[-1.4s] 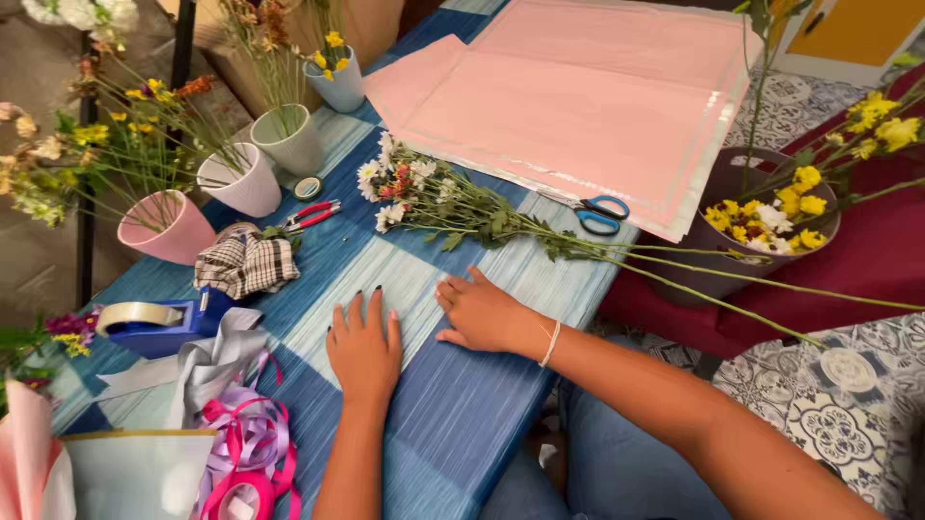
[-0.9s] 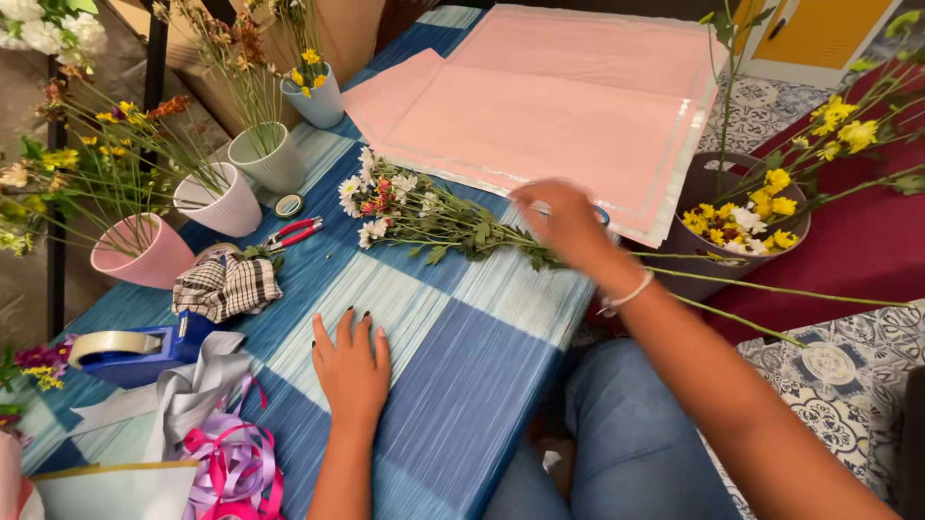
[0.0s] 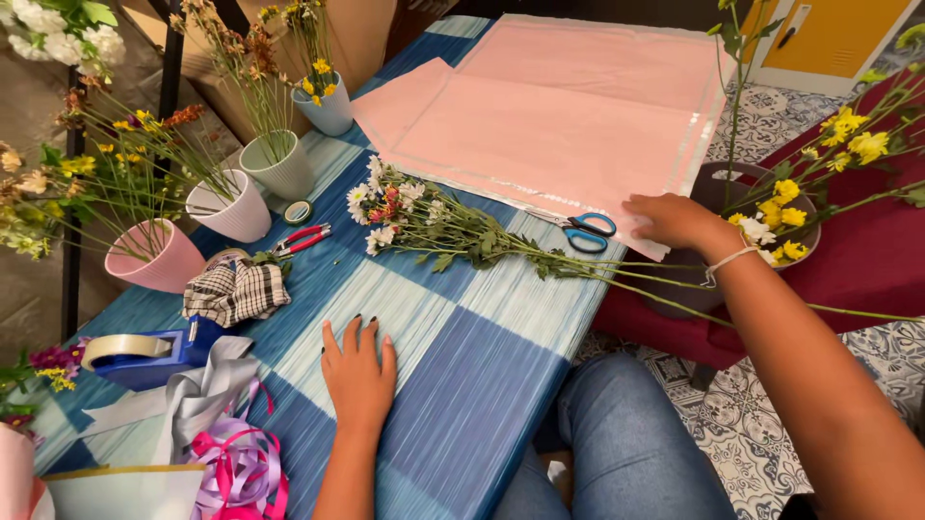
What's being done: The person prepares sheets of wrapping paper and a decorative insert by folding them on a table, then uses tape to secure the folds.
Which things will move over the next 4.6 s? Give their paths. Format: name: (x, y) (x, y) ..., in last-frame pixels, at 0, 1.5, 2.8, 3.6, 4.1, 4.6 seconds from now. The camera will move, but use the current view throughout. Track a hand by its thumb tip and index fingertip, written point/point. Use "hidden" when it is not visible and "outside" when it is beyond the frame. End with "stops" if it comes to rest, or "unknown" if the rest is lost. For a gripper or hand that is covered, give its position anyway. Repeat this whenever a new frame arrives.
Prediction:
pink wrapping sheet with silver dotted border: (564, 110) (528, 52) (543, 152) (446, 112) (402, 103) (339, 98)
bunch of white and red flowers: (455, 231) (455, 231) (455, 231) (462, 236) (458, 227) (482, 175)
left hand: (385, 340)/(376, 327) (386, 339)/(377, 319) (455, 184)/(441, 127) (373, 108)/(337, 54) (308, 84)/(254, 26) (198, 92)/(103, 40)
right hand: (632, 231)/(626, 208) (687, 13)/(701, 53) (555, 321)/(561, 307) (541, 249)/(524, 241) (548, 253)/(525, 242) (552, 215)/(539, 209)

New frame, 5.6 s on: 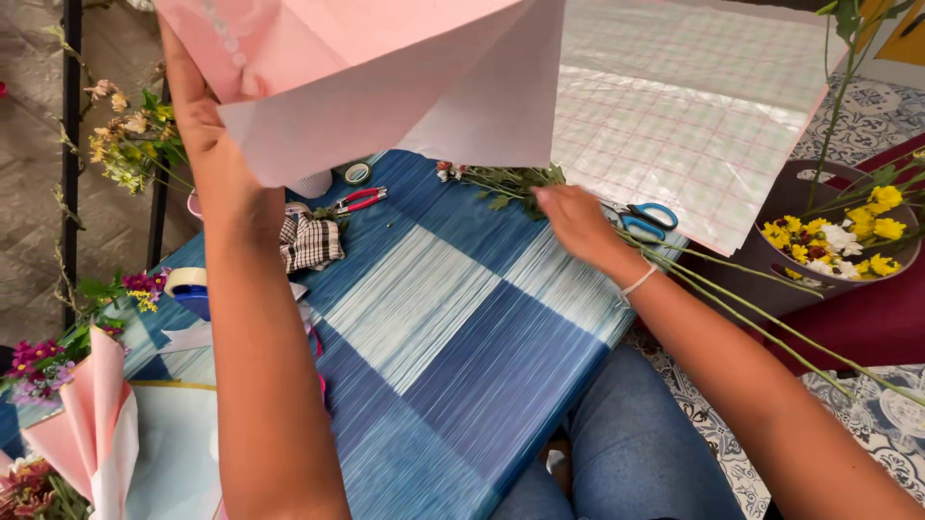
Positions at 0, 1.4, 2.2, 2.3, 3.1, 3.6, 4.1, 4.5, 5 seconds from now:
pink wrapping sheet with silver dotted border: (390, 65) (340, 372) (349, 382) (349, 373) (345, 350) stops
left hand: (255, 71)/(169, 2) outside (351, 442)/(325, 398) (368, 436)/(344, 394) (366, 444)/(349, 405) (372, 445)/(352, 407) (341, 322)/(325, 303) (385, 327)/(360, 305) (385, 326)/(382, 294)
right hand: (542, 193)/(529, 191) (571, 258)/(551, 257) (363, 373)/(340, 329) (363, 374)/(341, 328) (379, 357)/(367, 320) (380, 358)/(360, 323) (436, 432)/(411, 388) (473, 417)/(441, 368) (677, 209)/(677, 179)

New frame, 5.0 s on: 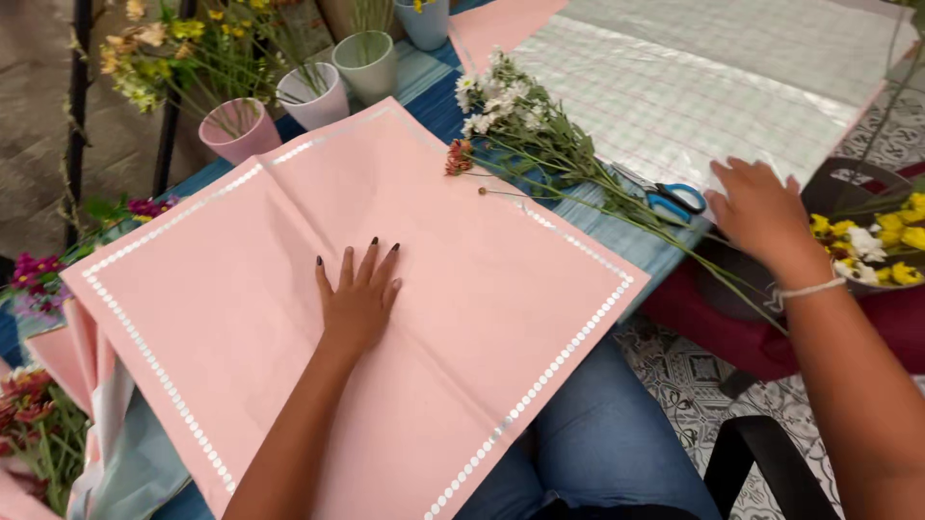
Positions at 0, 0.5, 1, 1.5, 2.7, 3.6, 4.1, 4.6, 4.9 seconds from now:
large plaid wrapping sheet: (701, 75) (701, 75) (701, 75) (713, 69) (713, 61) (729, 25) (720, 60) (739, 26) (745, 16)
left hand: (395, 280)/(395, 248) (432, 270)/(446, 230) (686, 200)/(677, 178) (676, 201)/(660, 181) (671, 202)/(643, 187) (664, 202)/(646, 178) (665, 203)/(633, 186) stops
right hand: (709, 195)/(713, 164) (712, 210)/(719, 175) (712, 205)/(727, 175) (722, 199)/(736, 178) (750, 165)/(748, 164) (881, 24)/(871, 8) (731, 168)/(695, 158) (771, 92)/(758, 61) (804, 87)/(755, 64)

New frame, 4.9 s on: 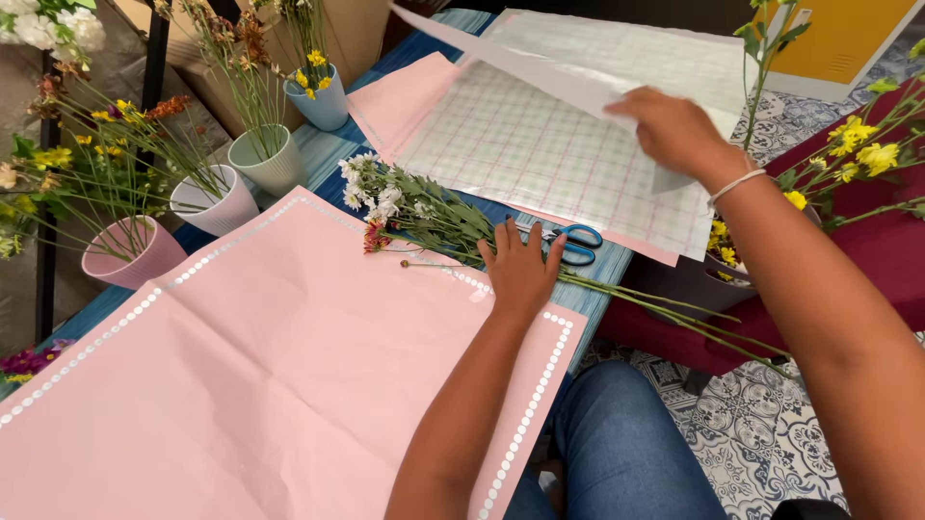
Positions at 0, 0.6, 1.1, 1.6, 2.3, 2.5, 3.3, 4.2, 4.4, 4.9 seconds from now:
large plaid wrapping sheet: (593, 65) (593, 106) (589, 106) (591, 103) (605, 66) (601, 95) (592, 100) (586, 85) (568, 108) (568, 115)
large plaid wrapping sheet: (542, 144) (542, 144) (542, 144) (535, 111) (526, 62) (487, 92) hidden hidden hidden hidden
small plaid paper insert: hidden hidden hidden hidden (512, 157) (512, 157) hidden (482, 105) (498, 134) (526, 186)
left hand: (561, 240)/(538, 224) (564, 237)/(535, 227) (562, 237)/(535, 227) (562, 239)/(535, 225) (560, 241)/(545, 225) (562, 239)/(544, 229) (559, 240)/(543, 229) (536, 196)/(523, 180) (551, 175)/(527, 189) (549, 208)/(522, 195)
right hand: (649, 123)/(606, 108) (583, 216)/(582, 207) (582, 220)/(583, 208) (590, 179)/(589, 182) (626, 116)/(611, 121) (577, 200)/(578, 183) (580, 180)/(582, 189) (593, 153)/(593, 163) (573, 184)/(574, 197) (570, 190)/(566, 187)

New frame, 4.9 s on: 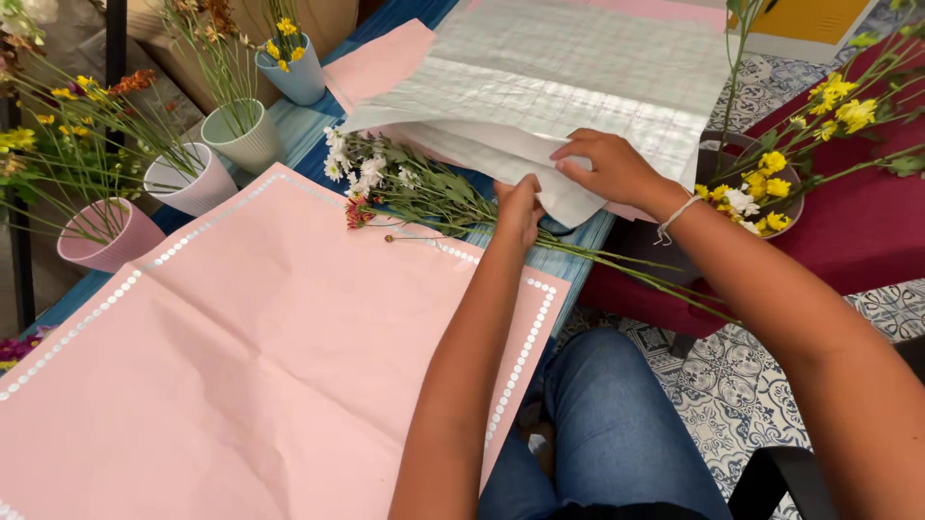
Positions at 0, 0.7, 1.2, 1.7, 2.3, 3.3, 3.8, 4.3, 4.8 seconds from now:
large plaid wrapping sheet: (556, 84) (569, 93) (561, 119) (432, 186) stops
small plaid paper insert: (513, 162) (521, 207) (463, 286) (353, 396) outside (255, 515) (254, 498) outside (209, 514)
left hand: (539, 184)/(511, 171) (506, 198)/(469, 165) (400, 306)/(380, 259) (284, 434)/(267, 373) outside/(158, 478) (312, 481)/(293, 438) (303, 476)/(283, 452) stops
right hand: (561, 164)/(556, 161) (583, 156)/(558, 146) (510, 242)/(490, 214) (453, 319)/(437, 282) (391, 424)/(353, 384) (394, 404)/(378, 364) (411, 351)/(411, 301) (408, 339)/(398, 309) (431, 302)/(437, 280)

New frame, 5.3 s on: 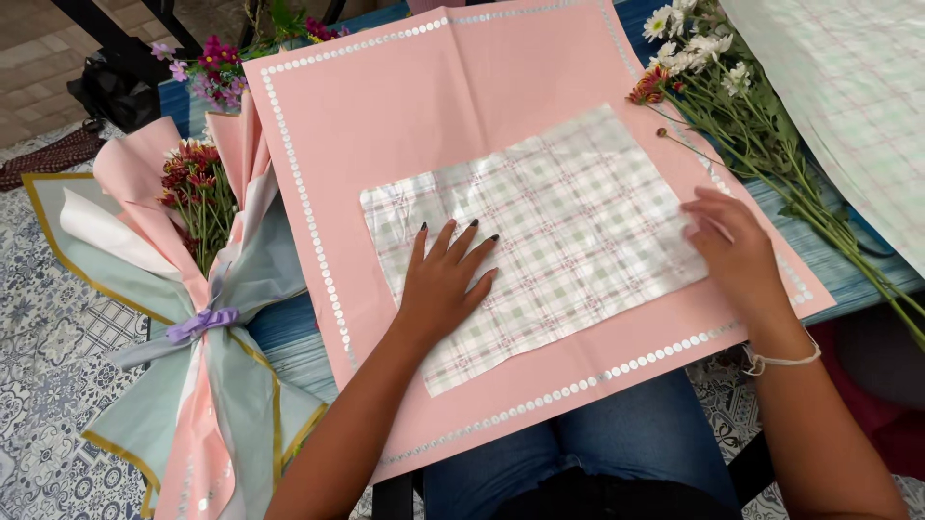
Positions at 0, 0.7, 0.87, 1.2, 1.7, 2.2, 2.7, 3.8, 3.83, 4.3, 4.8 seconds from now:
small plaid paper insert: (535, 246) (527, 236) (538, 241) (522, 231) (542, 205) (525, 105) (512, 188) (523, 202) (522, 202) (500, 201) (501, 203)
left hand: (492, 269)/(493, 240) (541, 297)/(534, 251) (546, 308)/(540, 263) (534, 308)/(540, 267) (534, 311)/(548, 244) (487, 186)/(541, 153) (580, 286)/(593, 285) (573, 296)/(559, 240) (575, 299)/(559, 239) (551, 274)/(547, 264) (559, 291)/(539, 292)
right hand: (689, 228)/(682, 212) (733, 289)/(688, 275) (739, 299)/(685, 269) (681, 224)/(663, 212) (645, 138)/(654, 126) (581, 216)/(658, 136) (623, 273)/(569, 251) (679, 216)/(663, 219) (682, 206)/(661, 208) (604, 144)/(603, 119) (602, 143)/(600, 122)

